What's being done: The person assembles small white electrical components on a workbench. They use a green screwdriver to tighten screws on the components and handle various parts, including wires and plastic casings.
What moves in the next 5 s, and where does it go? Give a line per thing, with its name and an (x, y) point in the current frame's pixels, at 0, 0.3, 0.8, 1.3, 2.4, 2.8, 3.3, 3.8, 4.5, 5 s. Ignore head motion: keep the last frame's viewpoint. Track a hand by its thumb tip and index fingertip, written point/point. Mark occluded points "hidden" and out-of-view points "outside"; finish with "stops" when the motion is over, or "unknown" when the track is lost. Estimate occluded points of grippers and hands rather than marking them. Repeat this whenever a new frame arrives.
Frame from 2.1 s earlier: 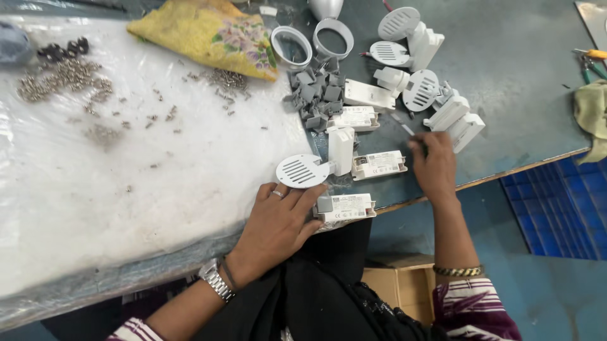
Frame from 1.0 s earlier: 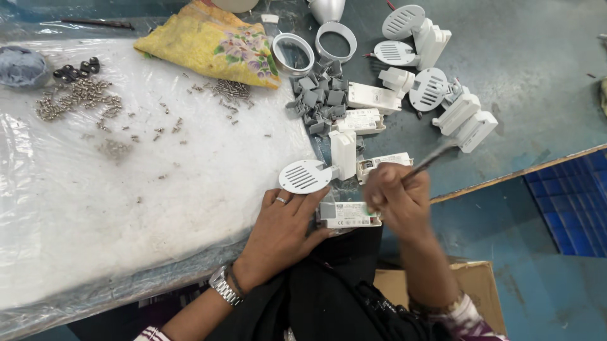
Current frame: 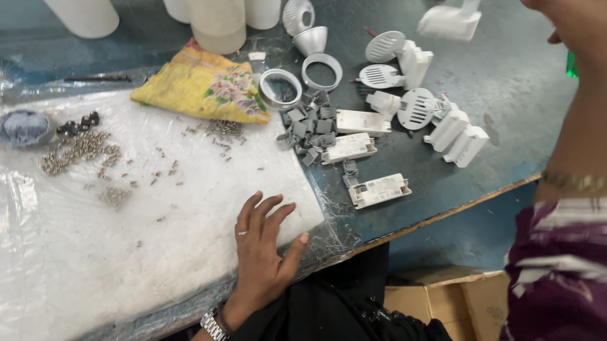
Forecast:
green-handled screwdriver: (572, 59) (471, 80) (396, 33) (418, 114) (427, 167) stops
white vented disc with track adapter: (455, 17) (453, 22) (442, 34) stops
white LED driver box: (411, 102) (446, 43) (442, 56) (438, 69) stops
white vented disc with track adapter: (396, 49) (396, 49) (391, 52) (341, 117) (306, 218) (290, 221) (272, 207) (272, 193) (276, 200) (278, 200)
white LED driver box: (379, 190) (379, 190) (379, 190) (379, 190) (379, 190) (379, 190) (379, 190) (379, 190) (343, 220) (345, 229)
left hand: (304, 238)/(291, 208) (316, 241)/(300, 208) (319, 237)/(304, 212) (322, 229)/(301, 191) (279, 234)/(284, 226) (269, 211)/(270, 208) (316, 219)/(319, 196) (312, 217)/(312, 208) (312, 230)/(312, 220) (316, 237)/(313, 227)
right hand: (517, 1)/(529, 4) (442, 43)/(463, 51) (384, 46)/(386, 30) (378, 111)/(387, 112) (341, 206)/(336, 191) (331, 207)/(325, 203) (322, 214)/(320, 207) (355, 211)/(354, 203) (329, 243)/(340, 205) (332, 246)/(343, 212)

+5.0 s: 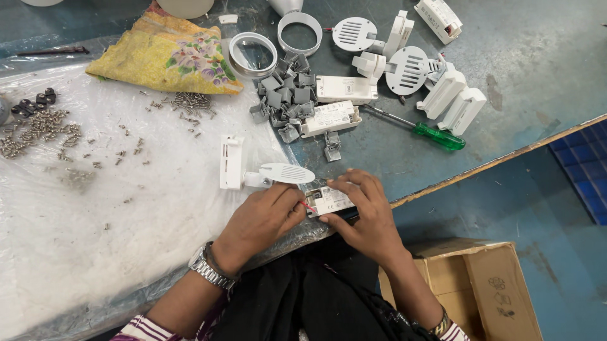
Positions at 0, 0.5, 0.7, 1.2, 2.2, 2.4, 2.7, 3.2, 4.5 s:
green-handled screwdriver: (418, 129) (418, 129) (418, 129) (418, 129) (423, 139) (451, 153) (421, 163) (410, 162) (365, 195)
white vented disc with track adapter: (258, 172) (259, 170) (259, 168) (258, 170) (266, 171) (267, 172) (267, 174) (271, 172) (278, 170)
left hand: (303, 209)/(299, 199) (304, 202)/(305, 189) (305, 201)/(309, 186) (302, 199)/(305, 185) (311, 206)/(304, 199) (312, 210)/(305, 202) (312, 211)/(307, 202) (315, 207)/(310, 201) (314, 205)/(314, 199)
right hand: (322, 218)/(331, 183) (319, 206)/(318, 197) (324, 187)/(324, 172) (373, 153)/(380, 132) (443, 156)/(455, 137) (477, 158)/(496, 146) (437, 161)/(489, 134) (421, 156)/(480, 130) (380, 192)/(429, 168)

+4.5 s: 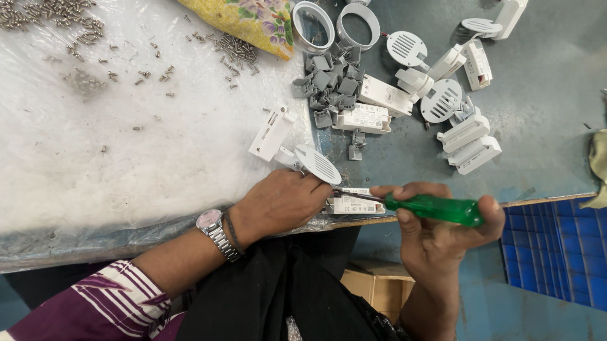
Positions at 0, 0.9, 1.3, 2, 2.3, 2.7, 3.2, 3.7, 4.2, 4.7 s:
green-handled screwdriver: (403, 204) (406, 203) (403, 206) (428, 227) (425, 222) (424, 220) (422, 219) (423, 223) (415, 220) (409, 217)
white vented disc with track adapter: (292, 152) (300, 151) (297, 154) (300, 148) (299, 147) (301, 148) (299, 155) (299, 155) (304, 157) (306, 159)
left hand: (317, 198)/(318, 192) (322, 207)/(325, 194) (321, 211)/(320, 198) (320, 207)/(328, 198) (322, 203)/(323, 198) (325, 200)/(321, 191) (316, 212)/(319, 203) (310, 208)/(326, 198) (313, 210)/(323, 203) (317, 210)/(324, 204)
right hand: (396, 205)/(466, 197) (392, 203)/(449, 197) (386, 213)/(439, 208) (410, 227)/(493, 237) (410, 220)/(487, 230) (409, 222)/(492, 229) (405, 225)/(489, 235) (406, 229)/(499, 240) (410, 231)/(422, 215) (410, 229)/(431, 208)

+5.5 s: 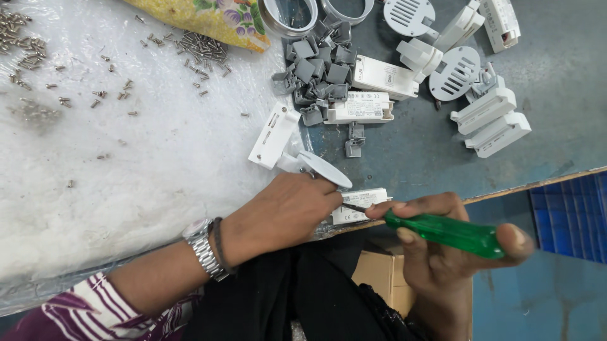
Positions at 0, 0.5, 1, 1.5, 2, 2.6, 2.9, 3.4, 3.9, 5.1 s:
green-handled screwdriver: (408, 222) (501, 227) (416, 138) (423, 136) stops
white LED driver box: (360, 206) (360, 206) (360, 206) (360, 206) (359, 205) (358, 206) (358, 206) (349, 208) (346, 205) (356, 206)
small gray plastic terminal cap: (354, 149) (354, 149) (354, 149) (387, 147) (393, 201) (357, 202) (365, 198) (337, 202) (336, 196) hidden
left hand: (315, 210)/(323, 205) (325, 202)/(340, 186) (324, 197)/(342, 174) (320, 194)/(340, 170) (323, 200)/(333, 182) (331, 210)/(325, 191) (330, 204)/(330, 188) (320, 200)/(322, 197) (322, 195)/(346, 168) (324, 230)/(332, 204)
right hand: (397, 223)/(451, 204) (471, 201)/(556, 231) (404, 133)/(395, 121) (370, 149)/(389, 125) (389, 202)/(382, 183) (354, 206)/(355, 187) (358, 206)/(370, 183) (344, 207)/(347, 194) (349, 204)/(346, 194) (332, 219)/(339, 216)

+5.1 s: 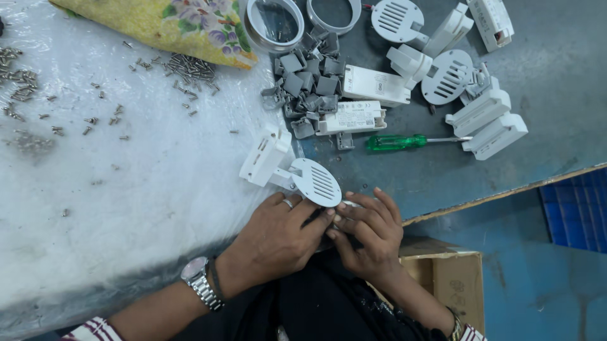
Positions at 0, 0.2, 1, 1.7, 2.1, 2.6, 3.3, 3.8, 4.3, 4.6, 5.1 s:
green-handled screwdriver: (415, 141) (415, 141) (516, 177) (416, 223) (440, 228) (450, 225) (467, 223) (437, 222) (403, 194) (470, 260) (392, 183)
white vented disc with track adapter: (289, 172) (288, 172) (288, 172) (288, 172) (288, 172) (288, 172) (288, 172) (293, 162) stops
white LED driver box: (353, 214) (346, 217) (363, 208) (364, 230) (364, 210) (365, 214) (358, 218) (352, 219) stops
small gray plastic terminal cap: hidden hidden (339, 195) hidden hidden hidden (336, 205) stops
left hand: (323, 238)/(329, 212) (320, 228)/(328, 208) (331, 226)/(335, 198) (369, 271)/(371, 234) (336, 246)/(336, 204) (335, 241)/(333, 215) (330, 229)/(329, 213) (287, 188)/(295, 177) (290, 174)/(280, 126) (290, 175)/(266, 145) (286, 172)/(256, 149)
right hand: (331, 225)/(338, 223) (335, 224)/(341, 218) (550, 196)/(580, 168) (405, 211)/(399, 190) (434, 220)/(418, 203) (477, 229)/(437, 206) (504, 220)/(445, 228) (438, 218)/(413, 223) (411, 187)/(395, 203) (484, 237)/(428, 239) (399, 166)/(381, 181)

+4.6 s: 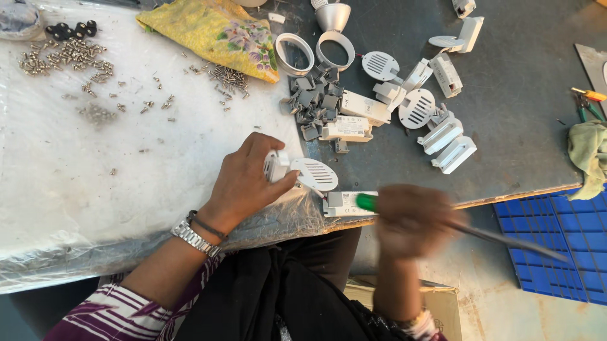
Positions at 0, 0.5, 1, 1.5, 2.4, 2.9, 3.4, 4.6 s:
green-handled screwdriver: (436, 220) (378, 179) (387, 169) (369, 169) (361, 171) (374, 162) (374, 164) (399, 174)
white vented disc with track adapter: (296, 170) (295, 170) (278, 178) (263, 124) (459, 7) stops
white LED driver box: (350, 204) (350, 204) (351, 205) hidden hidden (421, 11) stops
white LED driver box: (346, 129) (346, 129) (346, 129) (346, 129) (346, 129) (346, 129) (346, 129) (353, 149)
left hand: (294, 174)/(278, 147) (290, 172)/(268, 151) (269, 188)/(267, 167) (316, 19)/outside (494, 35)/(495, 11) (330, 184)/(347, 167) (294, 163)/(300, 154) (298, 167)/(300, 160)
right hand: (445, 204)/(406, 216) (383, 167)/(368, 184) (379, 160)/(382, 158) (348, 165)/(357, 160) (343, 167)/(353, 163) (345, 161)/(364, 155) (359, 163)/(376, 156) (363, 139)/(365, 120)

